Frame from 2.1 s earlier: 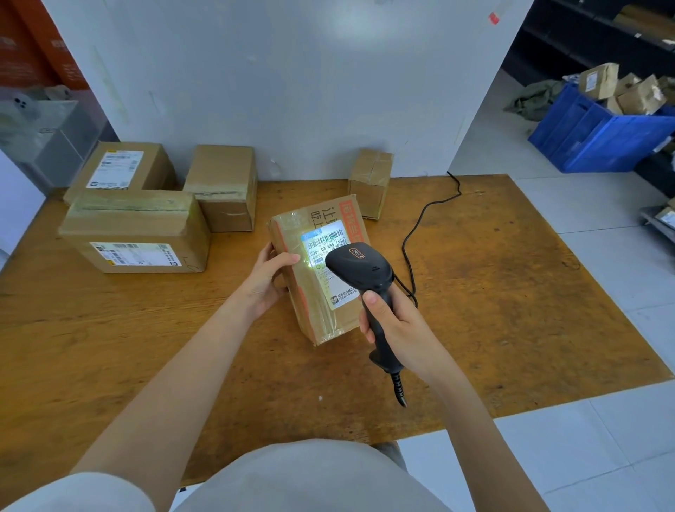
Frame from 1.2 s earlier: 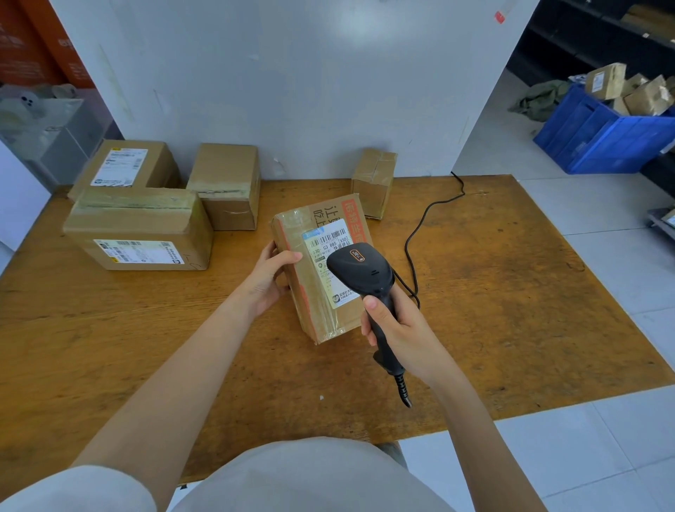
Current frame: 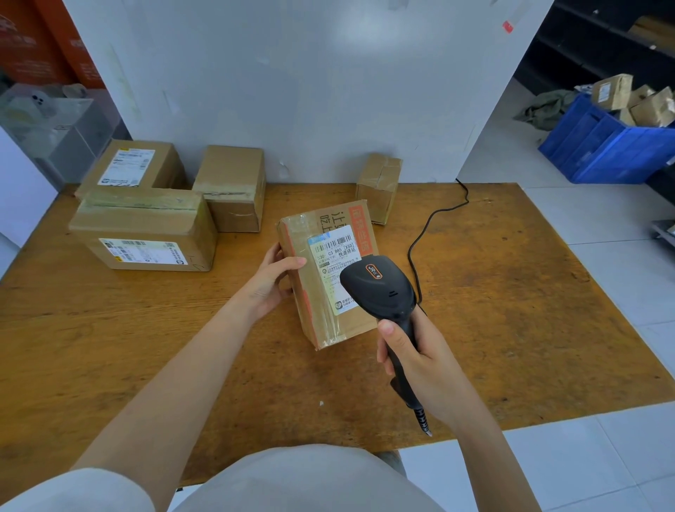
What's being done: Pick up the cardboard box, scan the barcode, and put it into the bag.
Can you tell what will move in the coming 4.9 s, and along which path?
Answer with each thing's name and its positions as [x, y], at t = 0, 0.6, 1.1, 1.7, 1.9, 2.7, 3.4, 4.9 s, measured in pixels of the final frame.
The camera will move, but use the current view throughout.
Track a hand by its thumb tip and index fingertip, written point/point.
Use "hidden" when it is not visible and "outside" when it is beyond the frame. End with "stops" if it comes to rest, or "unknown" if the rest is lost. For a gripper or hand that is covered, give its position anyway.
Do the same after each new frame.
cardboard box with orange print: [330, 274] [331, 275] [327, 275] [304, 286] [294, 287] outside outside outside
black barcode scanner: [387, 308] [387, 315] [414, 306] [402, 304] [407, 308] stops
left hand: [309, 262]/[293, 239] [309, 263]/[293, 239] [299, 263]/[285, 245] [281, 272]/[274, 268] [265, 279]/[263, 284] outside outside [57, 385]/[81, 381]
right hand: [380, 324]/[375, 324] [381, 331]/[376, 327] [395, 319]/[419, 313] [396, 295]/[406, 271] [363, 293]/[362, 268] outside outside [130, 405]/[159, 385]

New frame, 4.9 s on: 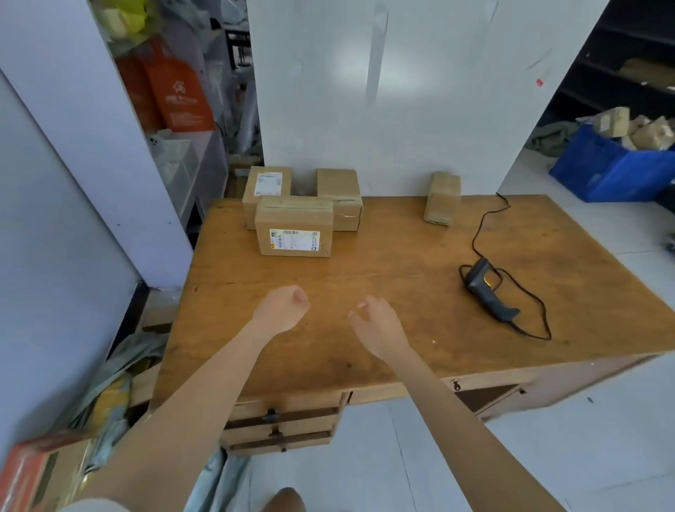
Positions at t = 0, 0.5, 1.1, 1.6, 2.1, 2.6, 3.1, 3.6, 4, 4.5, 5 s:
black barcode scanner: [486, 289] [486, 289] [486, 289] [486, 289] [486, 289] [486, 289] [486, 289] [477, 278] [493, 241] [485, 246] [484, 246]
wide brown cardboard box with label: [294, 226] [294, 226] [303, 231] [376, 255] [381, 266] [395, 272] [413, 264] [424, 260] stops
left hand: [304, 300]/[309, 302] [294, 236]/[279, 220] [286, 228]/[270, 216] [376, 240]/[338, 258] [360, 230]/[356, 239] [395, 224]/[396, 225] [421, 214]/[394, 209] [427, 211]/[398, 218] stops
right hand: [351, 310]/[356, 305] [345, 244]/[347, 229] [333, 217]/[336, 202] [381, 203]/[382, 193] [423, 226]/[418, 221] [443, 265]/[440, 267] [457, 273]/[454, 274] [476, 292]/[487, 285] [490, 244]/[493, 251] [493, 247]/[482, 254] [496, 247]/[483, 253]

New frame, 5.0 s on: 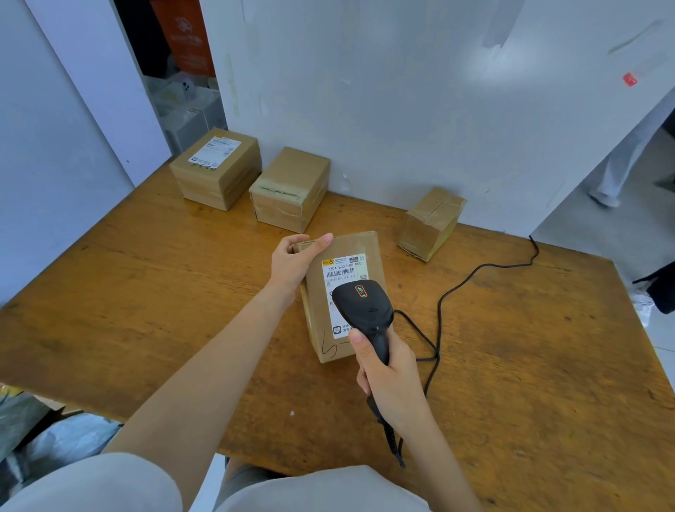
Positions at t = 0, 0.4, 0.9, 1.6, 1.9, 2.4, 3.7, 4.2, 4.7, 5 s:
black barcode scanner: [369, 320] [423, 325] [416, 346] [424, 356] stops
wide brown cardboard box with label: [342, 296] [342, 294] [331, 292] [215, 263] [56, 285] outside outside outside outside hidden
left hand: [330, 236]/[311, 238] [322, 237]/[303, 240] [298, 239]/[282, 249] [86, 257]/[114, 275] outside outside outside [102, 264]/[109, 270] [219, 238]/[221, 215] [248, 209]/[243, 177]
right hand: [352, 335]/[351, 332] [402, 339]/[421, 336] [394, 352]/[414, 330] [208, 292]/[239, 259] outside/[43, 271] outside outside [125, 303]/[155, 293] [254, 256]/[271, 246] [281, 220]/[293, 200]

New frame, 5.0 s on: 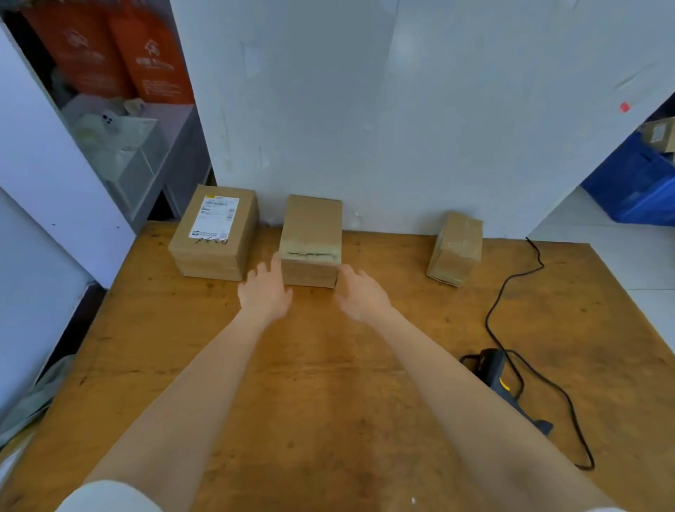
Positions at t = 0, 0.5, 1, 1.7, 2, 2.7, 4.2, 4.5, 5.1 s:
black barcode scanner: [499, 382] [499, 382] [499, 382] [499, 382] [499, 382] [487, 377] [497, 371] [480, 384] [497, 397]
taped brown cardboard box: [311, 241] [321, 242] [347, 257] [403, 331] [408, 344] [430, 351] [446, 362] [441, 363] [324, 404]
left hand: [291, 287]/[274, 250] [313, 266]/[289, 245] [341, 249]/[319, 242] [424, 302]/[363, 287] [420, 315]/[360, 311] [435, 316]/[375, 318] [446, 330]/[373, 323] [431, 330]/[357, 329] [251, 425]/[235, 433]
right hand: [337, 293]/[339, 265] [338, 263]/[350, 233] [375, 295]/[383, 215] [440, 290]/[432, 267] [474, 294]/[456, 289] [495, 403]/[505, 380] [500, 393]/[514, 380] [484, 408]/[503, 386] [374, 444]/[384, 384]

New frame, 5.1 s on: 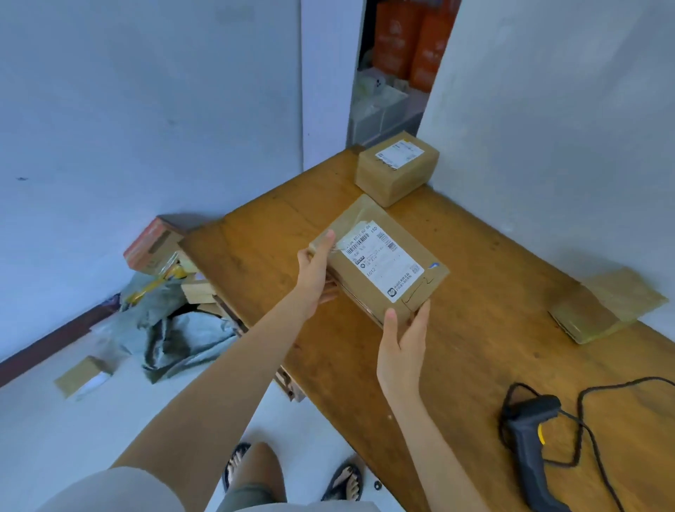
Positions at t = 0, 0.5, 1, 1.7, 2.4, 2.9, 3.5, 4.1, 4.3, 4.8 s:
taped brown cardboard box: [379, 262] [140, 173] [113, 151] [103, 200] [3, 258] hidden hidden hidden hidden hidden
brown cardboard box with label and handwriting: [397, 168] [397, 168] [397, 168] [397, 168] [397, 168] [397, 168] [397, 168] [397, 168] [392, 167] [387, 200]
left hand: [334, 232]/[321, 248] [88, 176]/[108, 198] [72, 158]/[87, 177] [61, 202]/[67, 213] [67, 206]/[72, 216] [216, 183]/[225, 191] [312, 203]/[314, 202] [357, 166]/[359, 146] [365, 170]/[364, 151] [367, 175]/[360, 185]
right hand: [390, 308]/[427, 292] [171, 191]/[192, 168] [136, 152]/[157, 140] [119, 196]/[142, 189] [111, 224]/[135, 227] [212, 214]/[232, 214] [332, 231]/[351, 231] [376, 183]/[392, 176] [376, 181]/[397, 167] [397, 191]/[405, 206]

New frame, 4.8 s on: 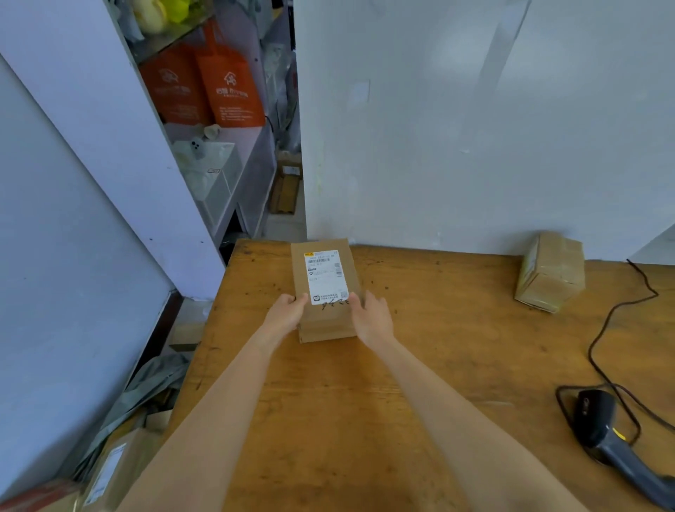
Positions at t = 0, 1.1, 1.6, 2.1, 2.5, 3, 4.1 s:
black barcode scanner: [612, 441] [612, 441] [594, 427] [611, 413] [655, 440] [652, 434] [579, 410]
brown cardboard box with label and handwriting: [326, 288] [491, 346] [500, 359] [496, 356] [488, 353] [495, 354] [486, 357]
left hand: [305, 292]/[298, 300] [547, 415]/[471, 368] [583, 443]/[488, 390] [570, 436]/[480, 384] [563, 435]/[480, 381] [575, 439]/[487, 380] [560, 436]/[470, 378]
right hand: [353, 293]/[363, 295] [569, 413]/[568, 381] [626, 454]/[625, 426] [639, 448]/[640, 428] outside outside [595, 442]/[618, 421]

